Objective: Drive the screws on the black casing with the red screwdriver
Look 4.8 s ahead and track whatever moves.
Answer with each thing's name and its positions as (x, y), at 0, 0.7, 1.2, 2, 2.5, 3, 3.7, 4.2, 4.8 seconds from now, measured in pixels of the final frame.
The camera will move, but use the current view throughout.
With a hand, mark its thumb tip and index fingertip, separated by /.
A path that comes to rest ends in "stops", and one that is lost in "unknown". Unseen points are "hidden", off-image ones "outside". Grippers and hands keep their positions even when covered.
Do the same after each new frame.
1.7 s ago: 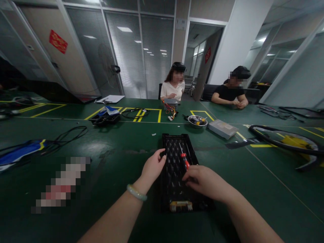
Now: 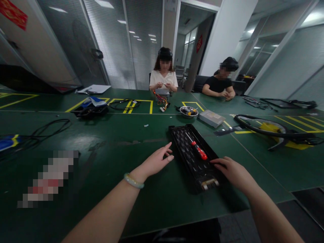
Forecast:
black plastic casing: (194, 155) (241, 153) stops
small circuit board with ports: (210, 184) (210, 184) (210, 184) (210, 184) (210, 184) hidden hidden hidden (279, 183)
right hand: (217, 164)/(212, 163) (267, 167)/(263, 165) (269, 176)/(276, 182) (271, 177)/(271, 178) (270, 172)/(266, 169) (260, 177)/(259, 178) (257, 176)/(252, 174) (263, 179)/(260, 179) (278, 179)/(276, 179)

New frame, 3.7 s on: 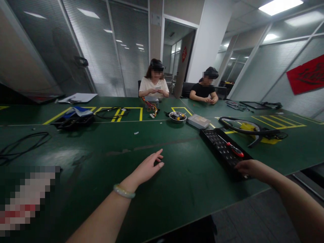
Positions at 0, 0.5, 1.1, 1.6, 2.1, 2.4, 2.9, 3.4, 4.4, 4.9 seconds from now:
right hand: (240, 171)/(236, 170) (245, 173)/(242, 173) (257, 172)/(255, 172) unknown

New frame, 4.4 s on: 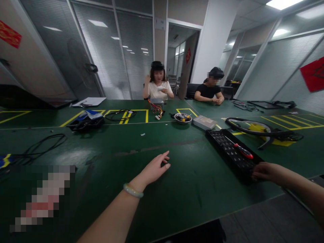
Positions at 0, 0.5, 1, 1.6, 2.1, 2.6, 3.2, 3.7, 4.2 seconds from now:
black plastic casing: (235, 153) (235, 154) (235, 154) (235, 155) (235, 155) (235, 155) (226, 159) (193, 163) (167, 165)
left hand: (169, 165)/(169, 151) (169, 165)/(169, 152) (169, 165)/(169, 152) (169, 165)/(169, 152) (169, 165)/(169, 152) (169, 165)/(169, 152) (168, 161)/(168, 151) (164, 153)/(163, 149) (152, 156)/(152, 149)

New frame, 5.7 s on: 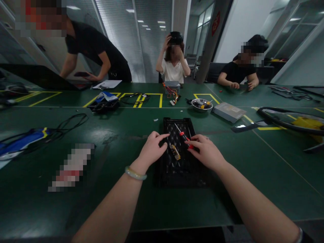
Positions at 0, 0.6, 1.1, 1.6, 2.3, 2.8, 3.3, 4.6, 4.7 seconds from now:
small circuit board with ports: (175, 152) (177, 153) (180, 151) (182, 154) (179, 160) (178, 178) (179, 183) stops
left hand: (166, 144)/(168, 134) (171, 153)/(172, 151) (176, 149)/(179, 147) (178, 151)/(182, 142) (179, 150)/(180, 136) (168, 137)/(170, 133) stops
right hand: (190, 149)/(186, 143) (187, 156)/(183, 153) (185, 160)/(180, 145) (183, 166)/(181, 150) (184, 162)/(183, 155) (184, 179)/(183, 173) (190, 181)/(187, 180) stops

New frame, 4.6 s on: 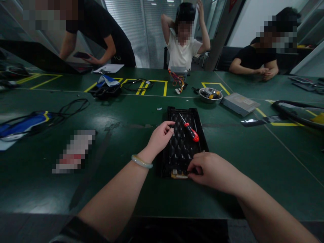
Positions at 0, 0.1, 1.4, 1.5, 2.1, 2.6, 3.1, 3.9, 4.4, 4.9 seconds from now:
small circuit board with ports: (181, 175) (181, 175) (190, 136) (189, 137) (186, 150) (186, 153) (181, 165) (182, 167) (182, 174) (182, 173)
left hand: (172, 130)/(175, 124) (172, 130)/(175, 124) (187, 139)/(189, 138) (186, 137)/(188, 137) (188, 144)/(191, 140) (186, 141)/(189, 136) (173, 128)/(175, 124) stops
right hand: (193, 174)/(190, 174) (192, 175)/(190, 174) (192, 147)/(197, 144) (188, 150)/(194, 147) (190, 153)/(189, 140) (189, 156)/(188, 149) (185, 171)/(184, 165) (187, 171)/(184, 167) (186, 174)/(185, 174) (187, 171)/(184, 174)

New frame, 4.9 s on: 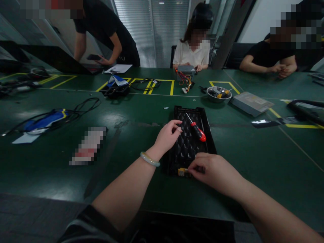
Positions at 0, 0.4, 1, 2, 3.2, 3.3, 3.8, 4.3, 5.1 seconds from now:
left hand: (180, 129)/(182, 123) (180, 129)/(182, 123) (180, 130)/(183, 123) (180, 130)/(183, 124) (184, 137)/(186, 137) (182, 135)/(185, 132) (186, 141)/(190, 136) (187, 142)/(189, 140) (190, 149)/(190, 148)
right hand: (193, 171)/(191, 173) (193, 170)/(191, 173) (192, 171)/(192, 173) (193, 172)/(191, 173) (206, 145)/(203, 144) (205, 145)/(202, 143) (209, 158)/(208, 159) (203, 149)/(201, 150) (200, 139)/(201, 129)

